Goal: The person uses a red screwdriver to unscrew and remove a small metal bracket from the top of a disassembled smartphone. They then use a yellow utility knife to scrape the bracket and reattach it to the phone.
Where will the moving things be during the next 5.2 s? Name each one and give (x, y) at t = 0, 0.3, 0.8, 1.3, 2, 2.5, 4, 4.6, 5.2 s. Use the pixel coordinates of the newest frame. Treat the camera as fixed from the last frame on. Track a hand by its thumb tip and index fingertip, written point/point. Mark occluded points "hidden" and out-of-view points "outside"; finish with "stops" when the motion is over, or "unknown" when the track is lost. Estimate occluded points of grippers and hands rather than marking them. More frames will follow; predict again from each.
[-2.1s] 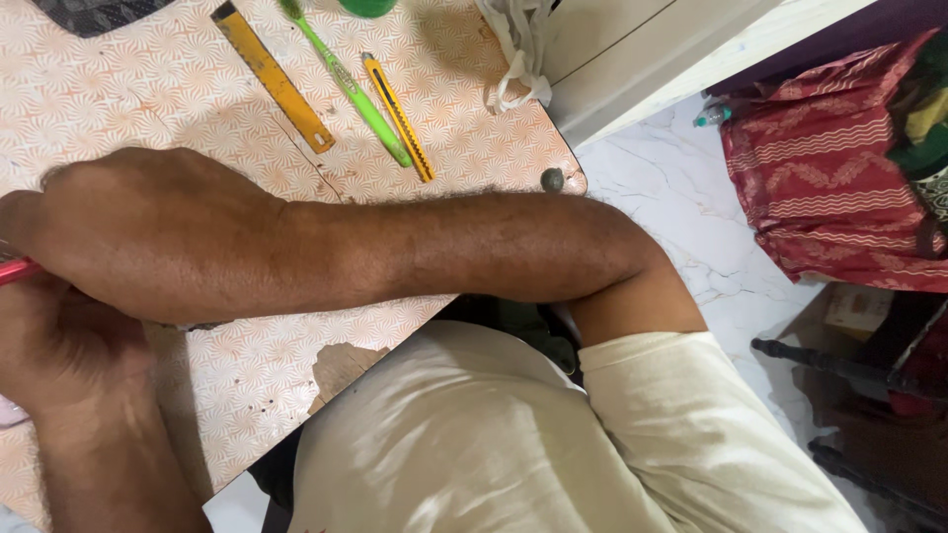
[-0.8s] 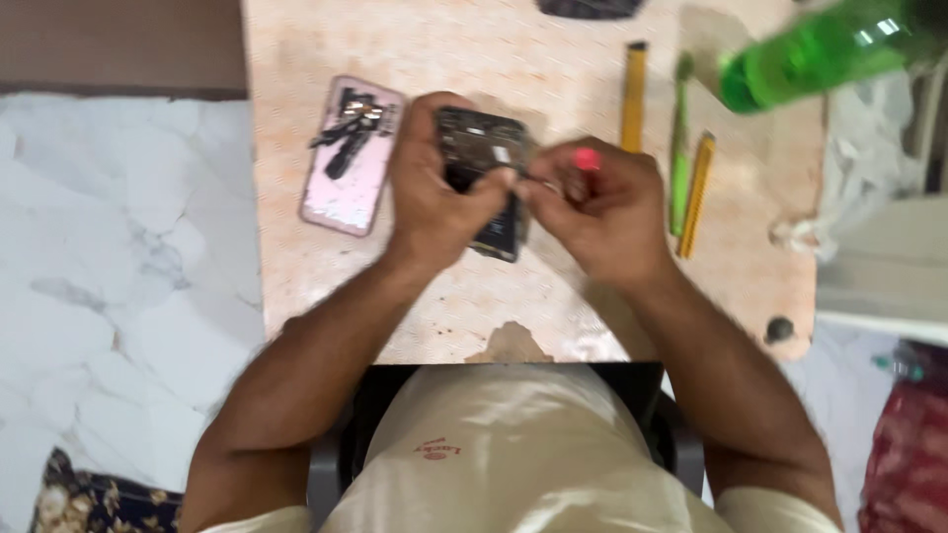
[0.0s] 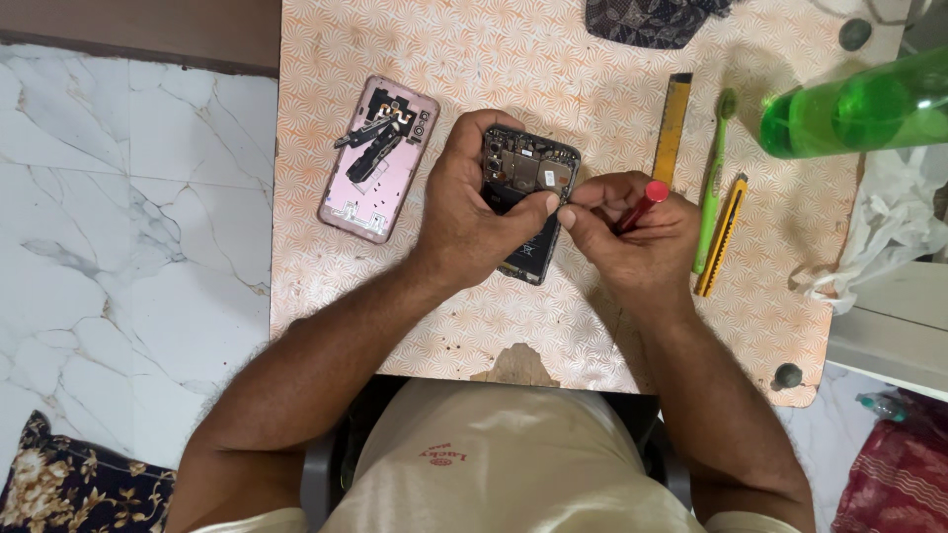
right hand: (569, 212)/(579, 196) (565, 215)/(577, 201) (561, 219)/(572, 203) (559, 221)/(571, 206) (559, 225)/(570, 211) (558, 226)/(569, 212) (571, 210)/(579, 204) (567, 210)/(569, 205) (569, 212)/(572, 208)

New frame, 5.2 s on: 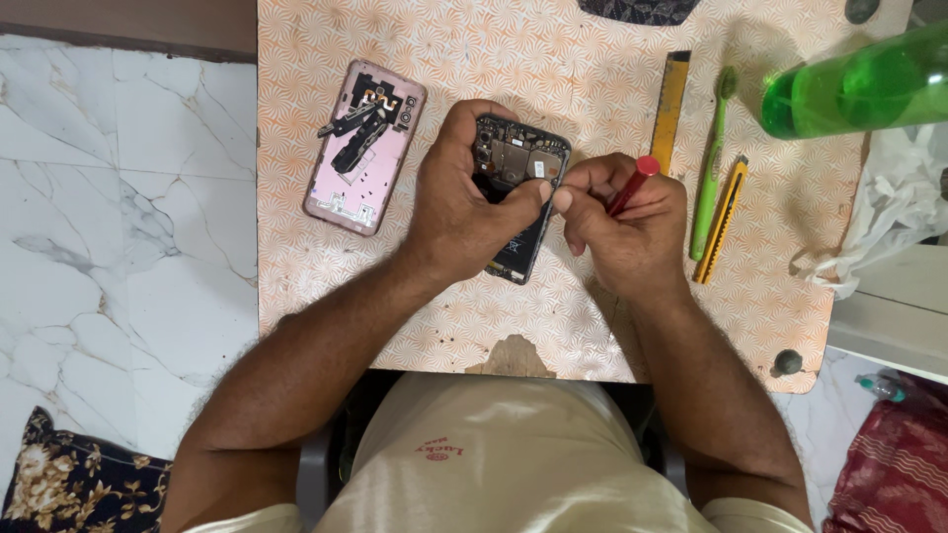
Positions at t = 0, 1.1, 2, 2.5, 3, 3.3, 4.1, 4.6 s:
right hand: (563, 195)/(567, 190) (561, 208)/(564, 194) (566, 209)/(570, 197) (565, 212)/(568, 200) stops

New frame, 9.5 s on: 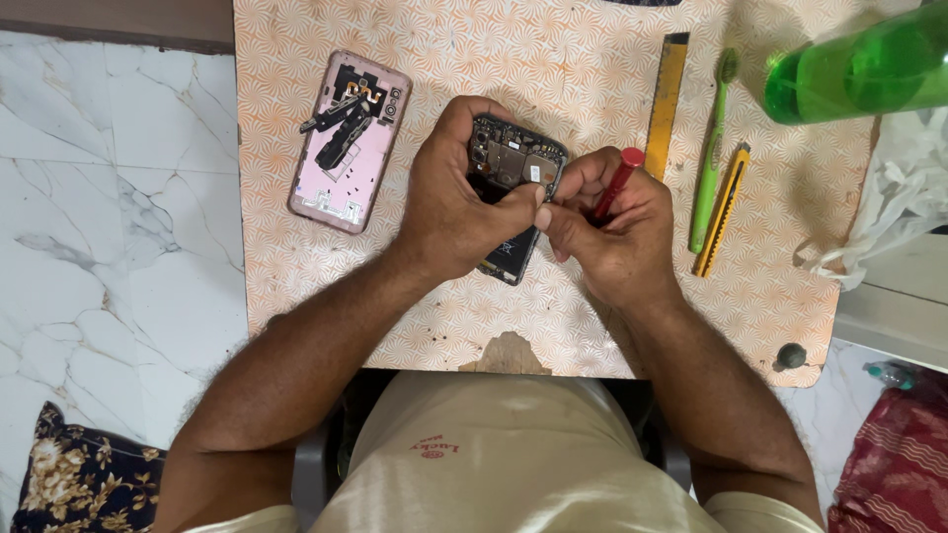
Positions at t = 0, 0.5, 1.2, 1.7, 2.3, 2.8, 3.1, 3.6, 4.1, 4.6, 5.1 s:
disassembled black smartphone: (508, 198) (507, 198) (508, 199) (505, 199) (505, 199) (506, 200) (504, 201) (508, 202) (507, 201) (503, 217) (501, 216)
left hand: (538, 194)/(516, 129) (535, 188)/(514, 129) (536, 192)/(518, 131) (533, 192)/(515, 132) (536, 199)/(517, 131) (532, 194)/(514, 134) (533, 192)/(514, 133) (536, 194)/(521, 131) (529, 189)/(511, 130) (521, 190)/(503, 170) (517, 191)/(510, 167)
right hand: (541, 212)/(562, 194) (540, 213)/(563, 193) (541, 216)/(562, 197) (540, 215)/(558, 197) (540, 217)/(558, 200) (541, 215)/(557, 197) (540, 215)/(557, 196) (543, 219)/(561, 202) (542, 214)/(555, 196) (537, 215)/(538, 197) (534, 214)/(540, 195)

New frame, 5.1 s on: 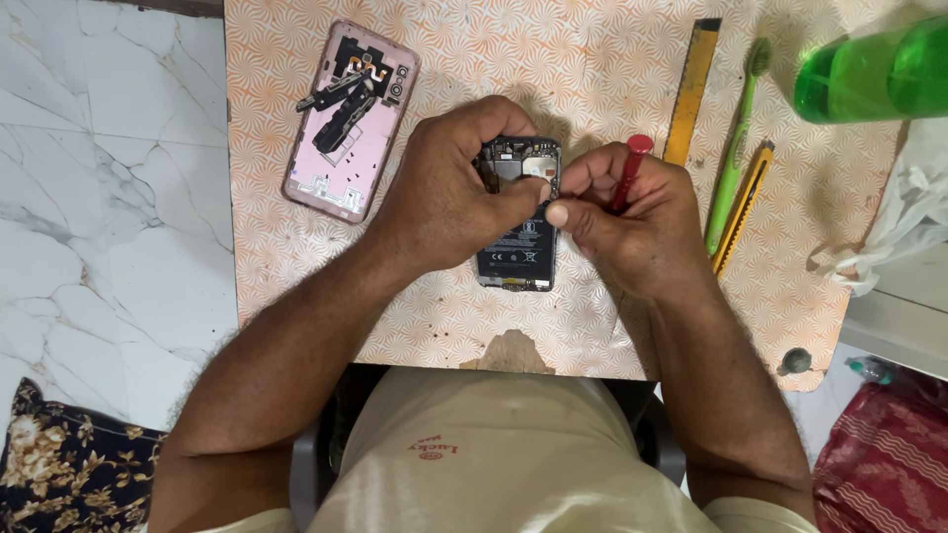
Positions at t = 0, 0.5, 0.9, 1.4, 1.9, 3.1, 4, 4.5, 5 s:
red screwdriver: (630, 170) (632, 171) (634, 180) (639, 184) (650, 184) (650, 183) (647, 187) (651, 187) (654, 175)
left hand: (536, 185)/(529, 159) (538, 187)/(531, 161) (539, 177)/(529, 161) (541, 180)/(532, 159) (548, 171)/(532, 149) (548, 176)/(519, 146) (540, 175)/(512, 150) (538, 181)/(516, 148) (524, 164)/(522, 132)
right hand: (552, 210)/(559, 190) (551, 213)/(562, 197) (554, 205)/(565, 194) (553, 207)/(561, 197) (560, 199)/(571, 187) (562, 201)/(569, 187) (563, 203)/(567, 188) (559, 204)/(575, 188) (573, 195)/(582, 179)

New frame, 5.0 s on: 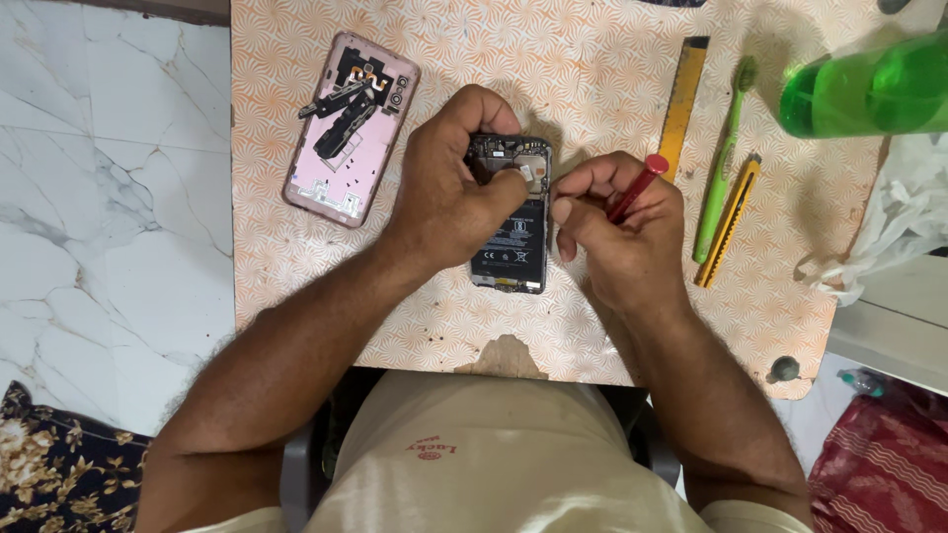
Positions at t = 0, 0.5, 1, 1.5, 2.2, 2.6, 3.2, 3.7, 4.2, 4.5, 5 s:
red screwdriver: (637, 187) (630, 191) (631, 191) (631, 191) (630, 196) (633, 195) (637, 206) (642, 204) (646, 203) (644, 203) (637, 206)
left hand: (511, 173)/(510, 142) (513, 177)/(511, 146) (521, 184)/(518, 147) (537, 198)/(515, 164) (531, 193)/(513, 166) (530, 190)/(517, 167) (526, 191)/(517, 169) (533, 184)/(521, 155) (538, 183)/(527, 150) (535, 182)/(523, 154) (537, 191)/(516, 163)
right hand: (559, 205)/(568, 189) (543, 216)/(561, 194) (544, 214)/(563, 196) (543, 215)/(559, 197) (545, 218)/(561, 199) (544, 217)/(564, 203) (549, 224)/(564, 209) (553, 217)/(565, 200) (554, 214)/(564, 201) (551, 216)/(561, 207) (546, 217)/(555, 208)

